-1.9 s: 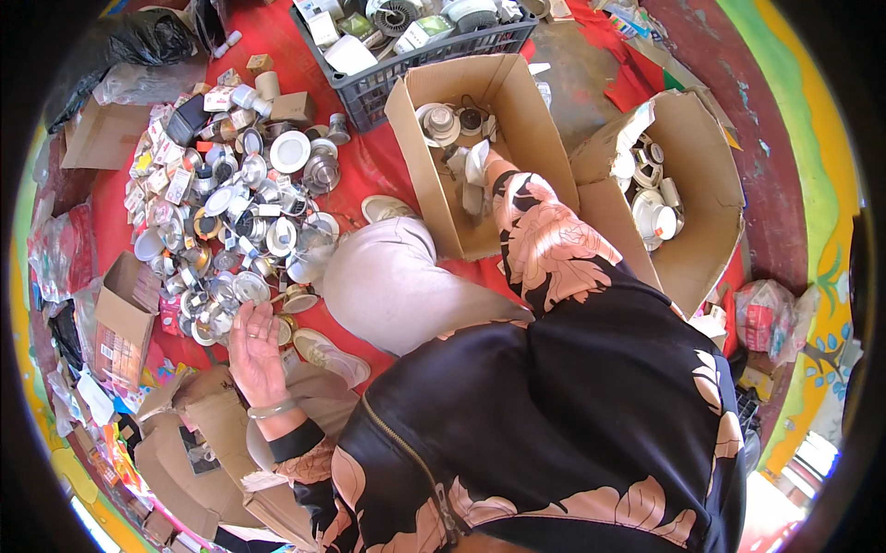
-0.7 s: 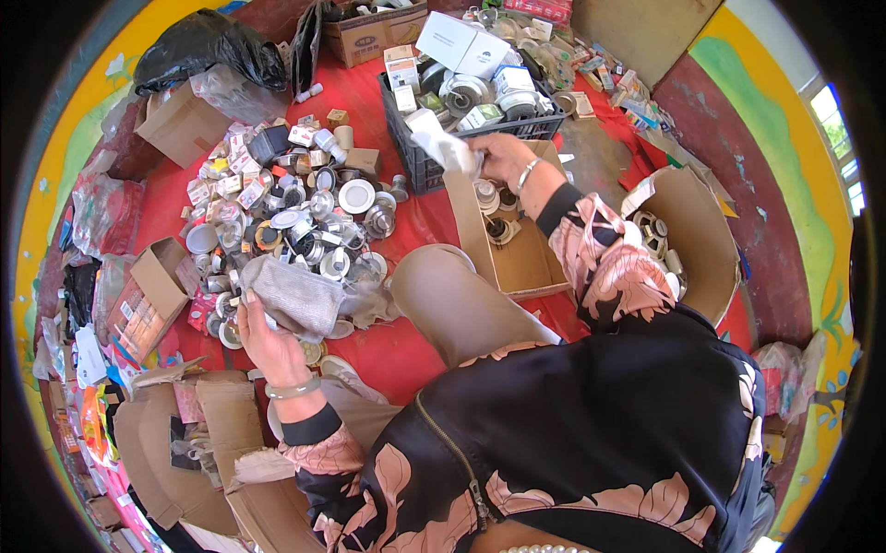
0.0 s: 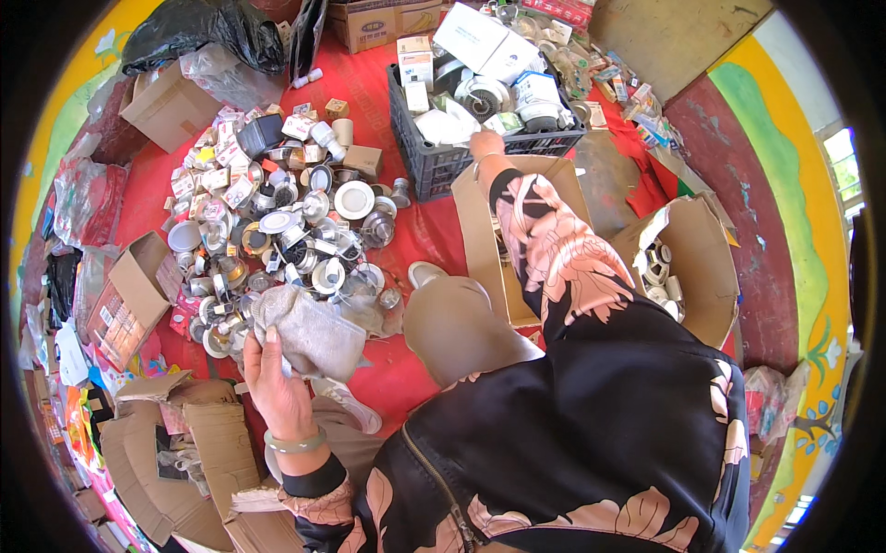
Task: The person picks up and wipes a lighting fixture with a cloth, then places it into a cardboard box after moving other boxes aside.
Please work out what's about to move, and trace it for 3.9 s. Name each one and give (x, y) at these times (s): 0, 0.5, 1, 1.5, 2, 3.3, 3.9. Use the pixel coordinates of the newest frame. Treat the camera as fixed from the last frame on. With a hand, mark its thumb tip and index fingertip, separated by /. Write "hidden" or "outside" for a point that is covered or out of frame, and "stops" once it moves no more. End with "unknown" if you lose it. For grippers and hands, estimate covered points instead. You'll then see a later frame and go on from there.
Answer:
grey knitted cloth: (313, 332) (334, 380) (355, 398) (421, 176) (397, 290) (391, 284) (392, 152)
round silver downlight fixture: hidden hidden hidden hidden (293, 233) (287, 219) (218, 262)
left hand: (267, 336)/(265, 316) (297, 387)/(280, 383) (327, 435)/(313, 431) (400, 388)/(406, 354) (313, 238)/(304, 237) (302, 232)/(262, 218) (197, 283)/(207, 264)
right hand: (473, 143)/(475, 141) (360, 337)/(351, 334) (398, 346)/(380, 347) (467, 149)/(429, 131) (386, 247)/(370, 261) (396, 245)/(371, 253) (419, 120)/(381, 118)

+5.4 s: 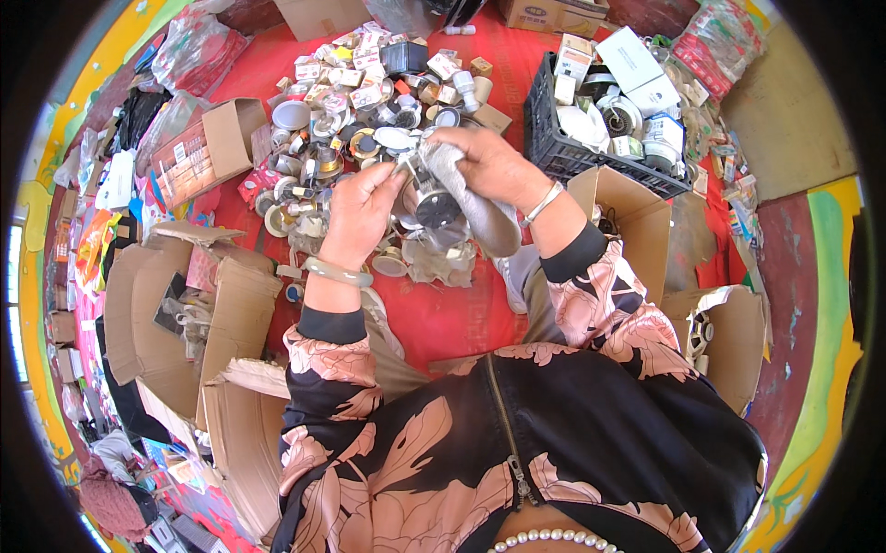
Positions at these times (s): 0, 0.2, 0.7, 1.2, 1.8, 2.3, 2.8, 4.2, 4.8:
grey knitted cloth: (473, 200) (469, 191) (449, 181) (456, 197) (468, 208) (464, 179) (481, 161) (440, 198) (493, 115)
round silver downlight fixture: (431, 194) (425, 184) (389, 150) (458, 232) (432, 187) (418, 138) (428, 185) (395, 168) (325, 155)
left hand: (396, 178)/(400, 180) (388, 166)/(397, 161) (346, 148)/(355, 147) (456, 221)/(457, 219) (406, 175)/(413, 177) (371, 148)/(383, 142) (399, 163)/(408, 177) (345, 151)/(364, 148) (291, 168)/(301, 152)
right hand: (447, 165)/(426, 148) (449, 152)/(425, 133) (448, 154)/(426, 135) (449, 158)/(430, 137) (449, 152)/(434, 141) (470, 125)/(454, 112) (490, 114)/(474, 105) (434, 159)/(412, 139) (523, 85)/(498, 81)

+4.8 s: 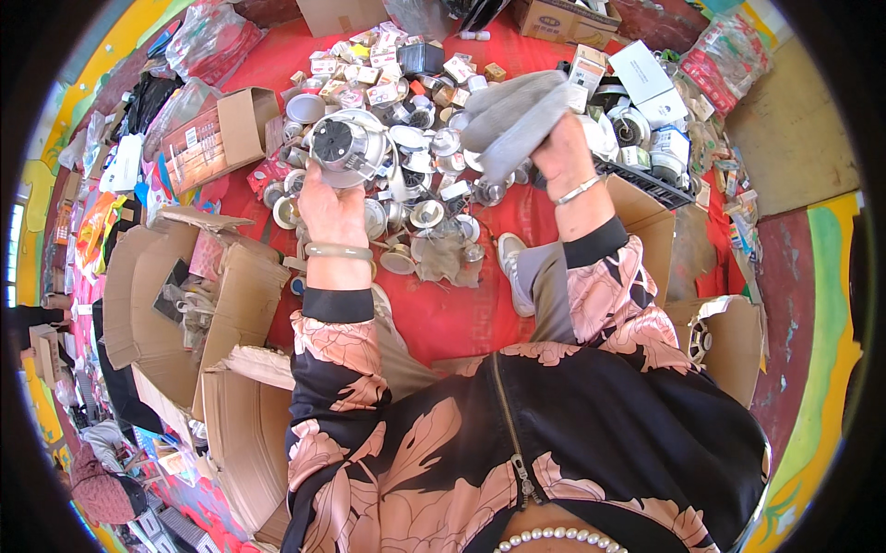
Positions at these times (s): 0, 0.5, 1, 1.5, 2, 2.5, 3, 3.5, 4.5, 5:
grey knitted cloth: (515, 118) (439, 206) (475, 188) (473, 204) (526, 131) (467, 162) (503, 165) (474, 187) (473, 136) (448, 169)
round silver downlight fixture: (346, 147) (411, 138) (442, 143) (437, 138) (405, 135) (448, 171) (451, 157) (451, 194) (417, 161) (414, 169)
left hand: (312, 156)/(323, 141) (381, 143)/(390, 123) (411, 147)/(423, 130) (454, 159)/(438, 132) (434, 164)/(416, 127) (472, 200)/(459, 162) (455, 181)/(445, 156) (465, 222)/(452, 196) (394, 152)/(401, 151) (389, 141)/(422, 141)
right hand: (544, 91)/(521, 85) (451, 151)/(436, 148) (482, 130)/(465, 120) (474, 139)/(459, 142) (564, 98)/(538, 77) (461, 155)/(451, 138) (485, 142)/(471, 116) (469, 181)/(448, 159) (462, 148)/(455, 97) (442, 160)/(433, 130)

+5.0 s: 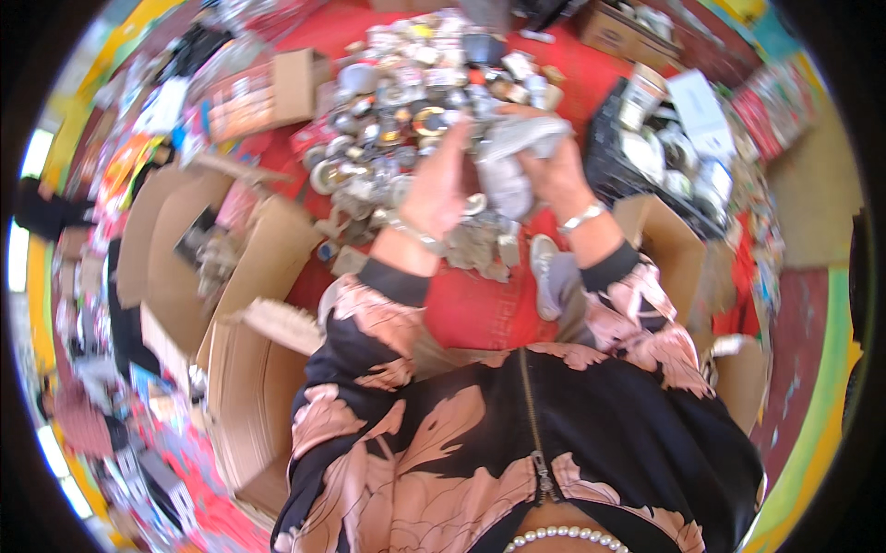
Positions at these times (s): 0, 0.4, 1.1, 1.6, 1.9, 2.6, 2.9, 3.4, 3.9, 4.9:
grey knitted cloth: (512, 159) (518, 171) (502, 168) (497, 187) (508, 185) (459, 196) (487, 196) (543, 226) (542, 180) (575, 209)
round silver downlight fixture: (479, 152) (537, 122) (488, 144) (478, 169) (487, 169) (422, 178) (463, 155) (515, 184) (544, 181) (564, 170)
small cardboard box with pink printed sides: (263, 94) (263, 94) (263, 94) (263, 94) (263, 94) (263, 94) (263, 94) (263, 94) (268, 95) (298, 73)
left hand: (460, 119)/(490, 127) (398, 117)/(414, 118) (274, 269)/(268, 271) (234, 274)/(242, 267) (247, 273)/(250, 267) (414, 207)/(396, 178) (404, 210)/(409, 204) (320, 124)/(313, 131) (307, 103)/(272, 104) (221, 111)/(225, 100)
right hand: (507, 149)/(504, 118) (562, 113)/(542, 104) (505, 122)/(488, 125) (499, 137)/(486, 143) (503, 140)/(489, 146) (440, 148)/(419, 152) (477, 129)/(450, 132) (541, 152)/(512, 153) (561, 137)/(540, 140) (592, 152)/(565, 141)

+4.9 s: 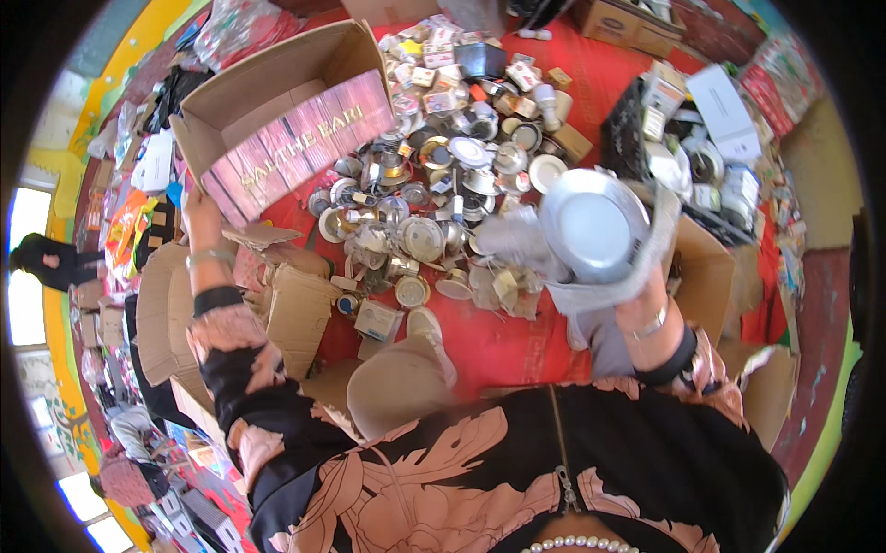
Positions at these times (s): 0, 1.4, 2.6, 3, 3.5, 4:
grey knitted cloth: (609, 283) (454, 245) (546, 269) (536, 261) (521, 248) (698, 326)
round silver downlight fixture: (594, 225) hidden (498, 265) (544, 264) (626, 263) (732, 262)
small cardboard box with pink printed sides: (284, 122) (432, 231) (426, 240) (422, 237) (387, 210) (407, 186)
left hand: (206, 188)/(207, 173) (329, 283)/(319, 245) (325, 294)/(314, 259) (334, 296)/(329, 259) (313, 263)/(310, 238) (302, 223)/(300, 224)
right hand: (628, 216)/(595, 198) (455, 232)/(460, 229) (547, 255)/(550, 246) (491, 266)/(495, 260) (539, 262)/(532, 246) (716, 300)/(716, 280)

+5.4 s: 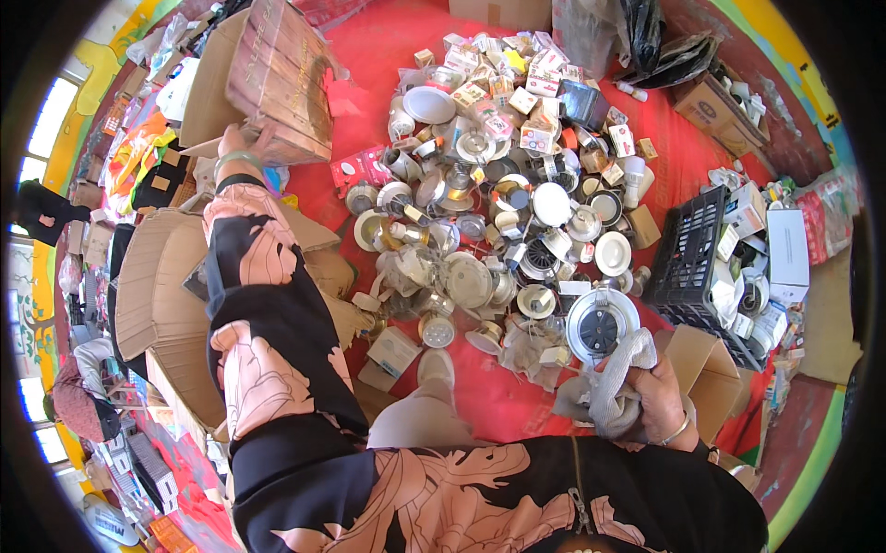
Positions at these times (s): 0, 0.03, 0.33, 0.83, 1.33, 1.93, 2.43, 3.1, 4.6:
grey knitted cloth: (612, 387) (613, 386) (619, 397) (631, 425) (587, 400) (542, 344) (348, 246) (361, 209) hidden
round silver downlight fixture: (602, 328) (604, 326) (598, 332) (622, 339) hidden hidden hidden (519, 378) (519, 378)
small cardboard box with pink printed sides: (263, 80) (274, 78) (267, 107) (358, 93) stops
large worn cardboard box holding scraps: (201, 297) (201, 297) (201, 297) (201, 297) (201, 297) (201, 297) (223, 314) (224, 307) (796, 214)
left hand: (252, 122)/(258, 123) (267, 125)/(264, 126) (299, 164)/(281, 159) (345, 189)/(355, 187) (419, 431)/(427, 408) (188, 437)/(193, 432) (207, 383)/(211, 381) (161, 369)/(162, 364) unknown
right hand: (625, 369)/(615, 362) (625, 367)/(616, 361) (632, 370)/(619, 366) (644, 408)/(636, 393) (583, 373)/(579, 361) (525, 310)/(527, 306) (273, 238)/(304, 205) (317, 202)/(320, 187) unknown

